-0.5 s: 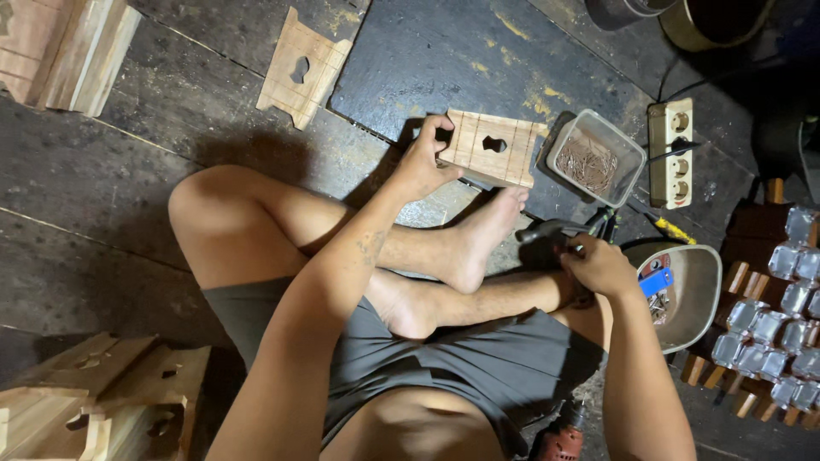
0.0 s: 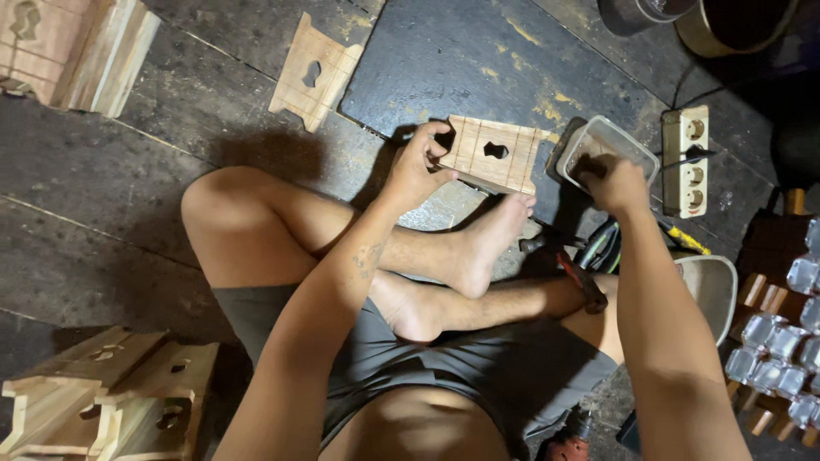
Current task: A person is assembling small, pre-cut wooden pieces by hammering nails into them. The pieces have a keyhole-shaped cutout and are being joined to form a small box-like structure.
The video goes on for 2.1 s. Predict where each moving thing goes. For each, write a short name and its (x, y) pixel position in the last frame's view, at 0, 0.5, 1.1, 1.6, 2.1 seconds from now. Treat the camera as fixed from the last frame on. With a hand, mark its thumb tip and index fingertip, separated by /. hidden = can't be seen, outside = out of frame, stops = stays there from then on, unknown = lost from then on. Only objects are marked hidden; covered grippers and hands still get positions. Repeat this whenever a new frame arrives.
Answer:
small nail: hidden hidden (631, 166) (529, 187) (526, 182)
left hand: (456, 175)/(448, 131) (473, 165)/(448, 128) (483, 167)/(468, 143) (490, 163)/(465, 155) (493, 156)/(469, 145)
right hand: (581, 172)/(588, 162) (604, 171)/(608, 169) (618, 174)/(634, 161) (526, 189)/(534, 183) (534, 178)/(542, 173)

